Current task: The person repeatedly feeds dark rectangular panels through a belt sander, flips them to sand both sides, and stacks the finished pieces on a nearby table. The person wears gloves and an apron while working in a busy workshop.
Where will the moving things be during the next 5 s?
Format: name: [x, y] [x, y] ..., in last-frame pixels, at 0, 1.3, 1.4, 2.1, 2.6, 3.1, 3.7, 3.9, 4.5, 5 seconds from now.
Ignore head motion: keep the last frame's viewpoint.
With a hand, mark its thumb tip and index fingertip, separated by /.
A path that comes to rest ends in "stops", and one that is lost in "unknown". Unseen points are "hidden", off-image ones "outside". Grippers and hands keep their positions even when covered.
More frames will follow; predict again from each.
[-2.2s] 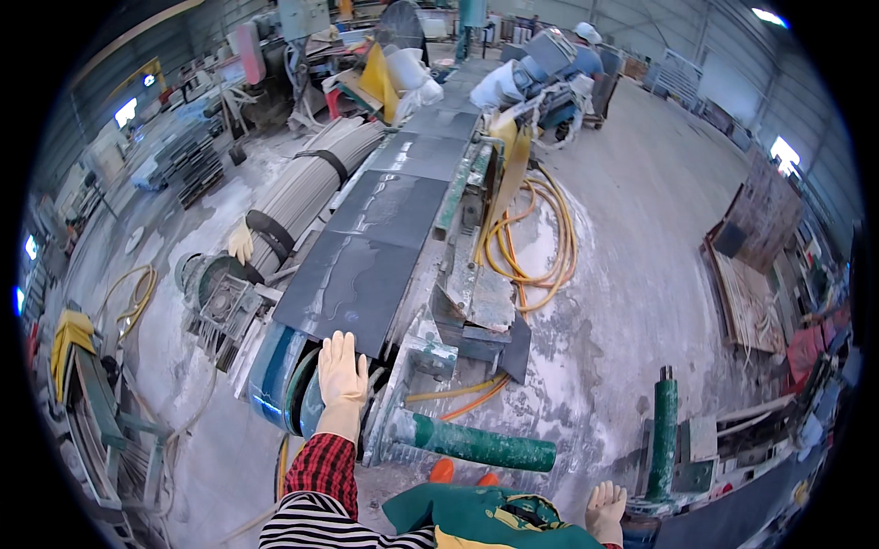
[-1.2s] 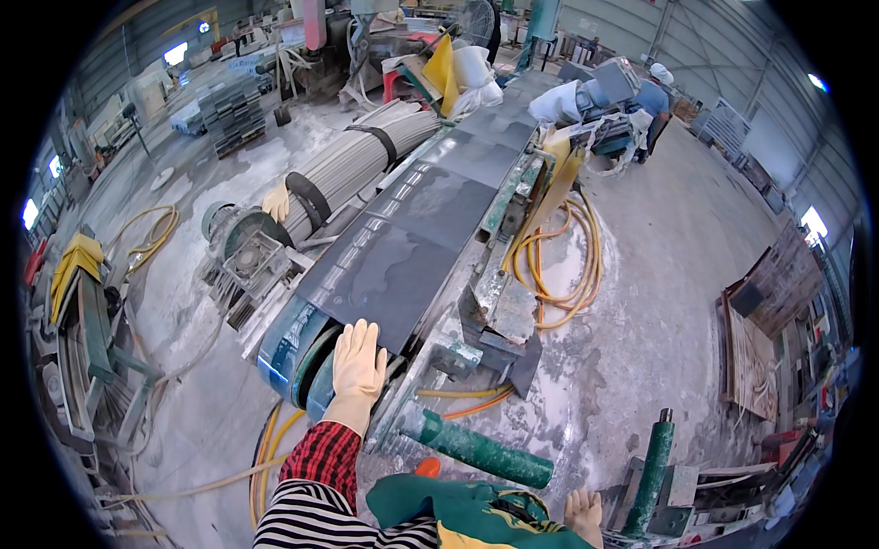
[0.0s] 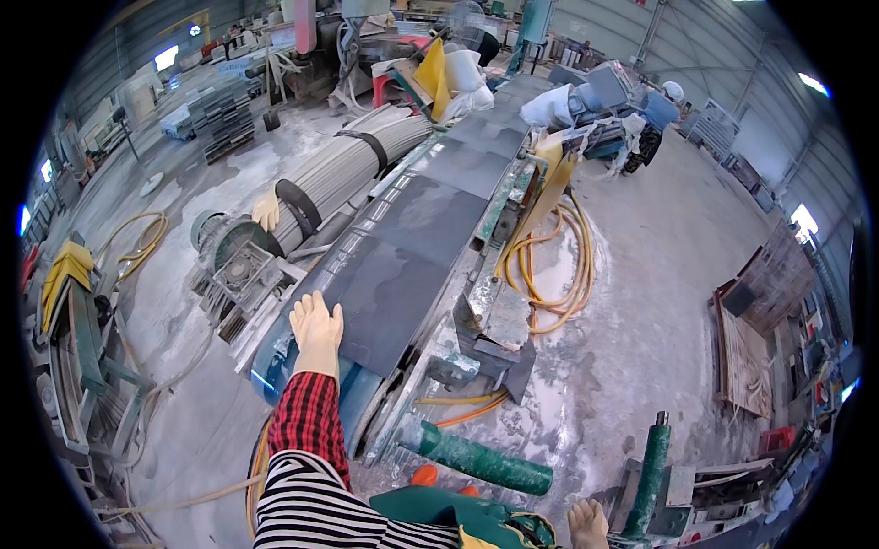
left hand: [338, 308]/[317, 293] [365, 274]/[366, 263] [372, 261]/[373, 248] [326, 349]/[333, 335] [356, 346]/[340, 316] [364, 338]/[345, 316] [354, 342]/[350, 321] [354, 343]/[350, 322] [354, 346]/[346, 326] [349, 351]/[342, 331]
right hand: [594, 505]/[586, 497] [596, 517]/[592, 512] [595, 532]/[590, 529] [591, 498]/[586, 498] [589, 472]/[581, 469] [581, 530]/[573, 535] [580, 499]/[573, 496] [579, 508]/[573, 506] stops

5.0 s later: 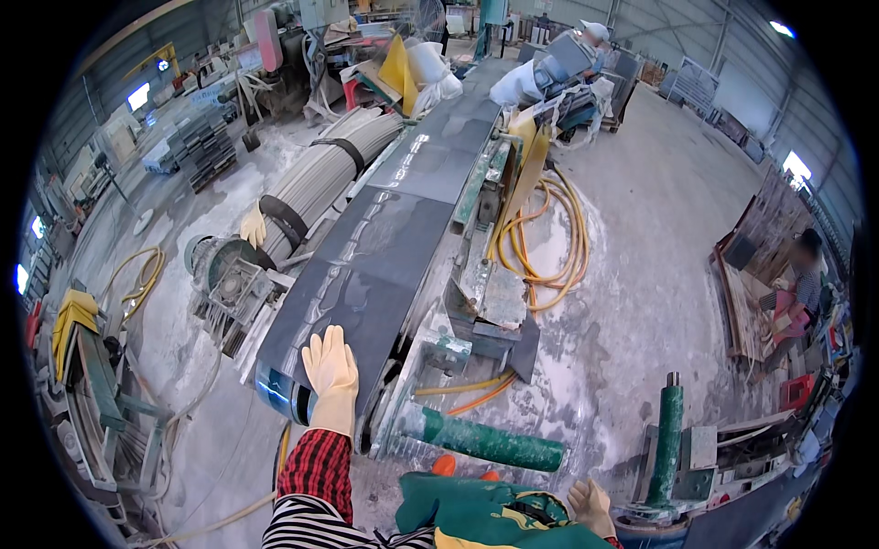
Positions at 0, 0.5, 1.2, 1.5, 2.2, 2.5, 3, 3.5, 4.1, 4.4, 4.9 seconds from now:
dark gray square stone tile: [335, 324] [335, 324] [335, 324] [335, 324] [333, 346] [327, 331] [322, 353] [397, 356] [562, 366] [618, 400] [596, 429]
left hand: [346, 347]/[337, 329] [345, 351]/[336, 332] [342, 357]/[332, 338] [339, 361]/[329, 341] [260, 376]/[277, 365] [269, 322]/[284, 319] [271, 379]/[283, 356] [328, 388]/[355, 345] [500, 415]/[514, 383] [557, 454]/[576, 411] [538, 481]/[549, 466]
right hand: [593, 481]/[589, 479] [590, 482]/[585, 479] [585, 483]/[581, 481] [583, 482]/[579, 479] [589, 479]/[587, 475] [594, 474]/[590, 470] [582, 415]/[579, 404] [418, 424]/[438, 366] [633, 400]/[655, 392] [573, 345]/[596, 316] [611, 362]/[626, 338]

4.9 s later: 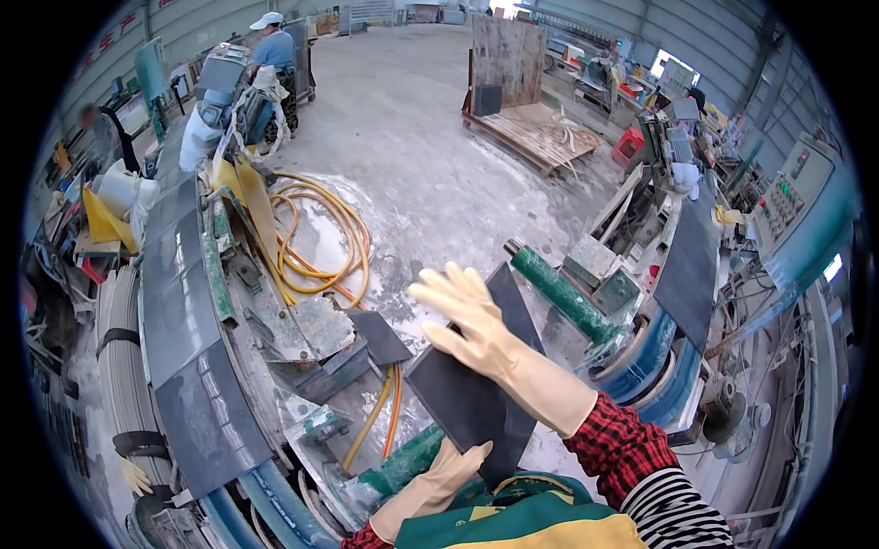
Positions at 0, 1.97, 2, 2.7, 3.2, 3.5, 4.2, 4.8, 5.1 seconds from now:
dark gray square stone tile: [478, 384] [681, 358] [682, 356] [683, 337] [684, 335] [687, 331] stops
left hand: [489, 447]/[484, 424] [631, 343]/[625, 338] [632, 340]/[626, 336] [634, 332]/[631, 327] [629, 331]/[626, 326] [629, 331]/[626, 325] [606, 325]/[603, 312] [462, 375]/[445, 366] [390, 413]/[376, 403]
right hand: [429, 325]/[422, 293] [659, 409]/[656, 399] [660, 406]/[657, 397] [662, 396]/[656, 388] [663, 392]/[657, 385] [669, 388]/[661, 382] [658, 392]/[641, 404] [644, 341]/[644, 337] [675, 369]/[676, 359]

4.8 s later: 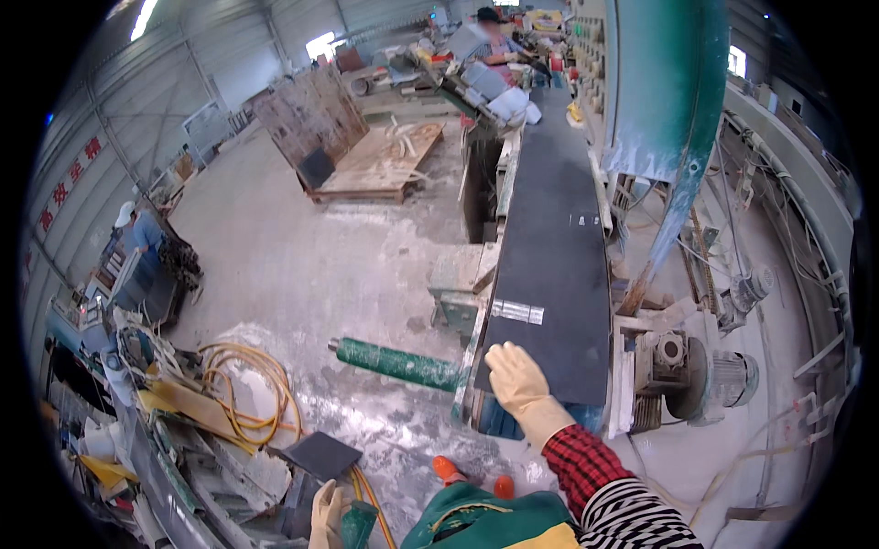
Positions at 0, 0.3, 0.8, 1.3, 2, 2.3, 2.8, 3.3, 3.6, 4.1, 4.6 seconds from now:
left hand: [336, 489]/[330, 483] [300, 536]/[296, 529] outside outside outside outside outside outside outside outside outside
right hand: [496, 375]/[497, 369] [568, 375]/[565, 361] [586, 425]/[592, 411] [516, 438]/[523, 426] [502, 427]/[506, 420] [476, 428]/[483, 423] [338, 457]/[339, 447] [437, 425]/[440, 417] [433, 429]/[437, 422] [399, 435]/[402, 428] [415, 434]/[418, 431]

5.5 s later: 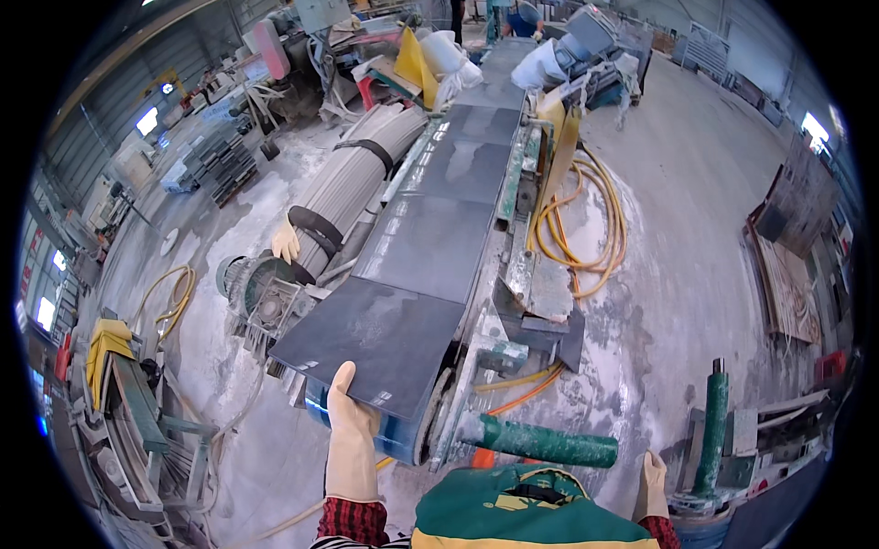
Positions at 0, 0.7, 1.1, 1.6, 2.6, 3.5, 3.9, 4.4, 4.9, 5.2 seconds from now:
dark gray square stone tile: [374, 343] [418, 373] [673, 458] outside outside outside outside outside [722, 548] [722, 548]
left hand: [352, 366]/[361, 354] [360, 429]/[382, 390] [626, 454]/[636, 437] [703, 521]/[692, 520] [705, 513]/[696, 517] [679, 544]/[703, 546] [687, 531]/[698, 542] [690, 530]/[702, 539] [677, 511]/[692, 481] [658, 470]/[664, 437]
right hand: [647, 454]/[646, 451] [579, 421]/[564, 406] [668, 500]/[657, 487] outside outside outside outside outside [701, 521]/[712, 515] [697, 539]/[710, 532]

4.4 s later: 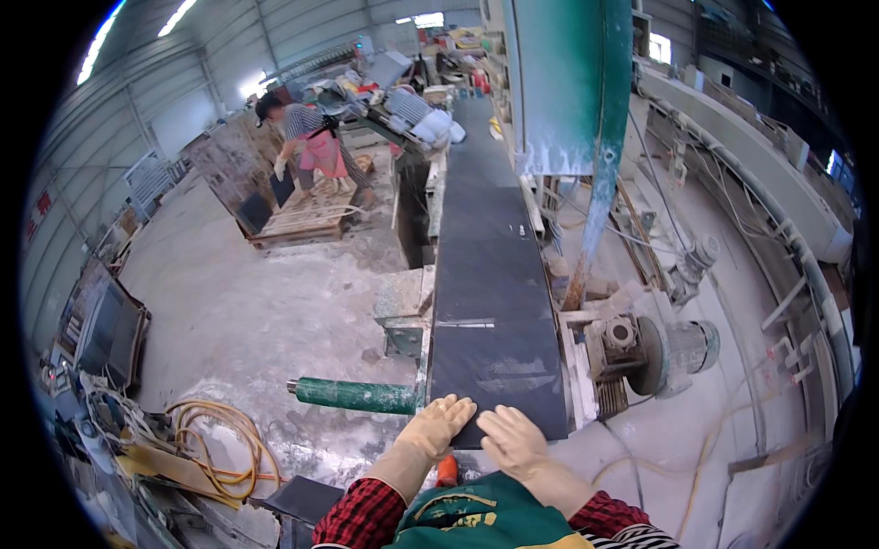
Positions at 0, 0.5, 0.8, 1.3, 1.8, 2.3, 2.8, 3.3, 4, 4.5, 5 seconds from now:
left hand: [451, 431]/[471, 404] [428, 449]/[402, 424] [379, 480]/[353, 465] outside outside outside outside outside outside outside outside
right hand: [492, 440]/[490, 430] [434, 428]/[428, 415] [456, 430]/[447, 417] [577, 412]/[571, 396] [457, 468]/[451, 447] [429, 498]/[418, 479] [428, 481]/[419, 468] [353, 480]/[344, 471] [396, 460]/[395, 447] [386, 460]/[386, 448] [360, 468]/[360, 458]

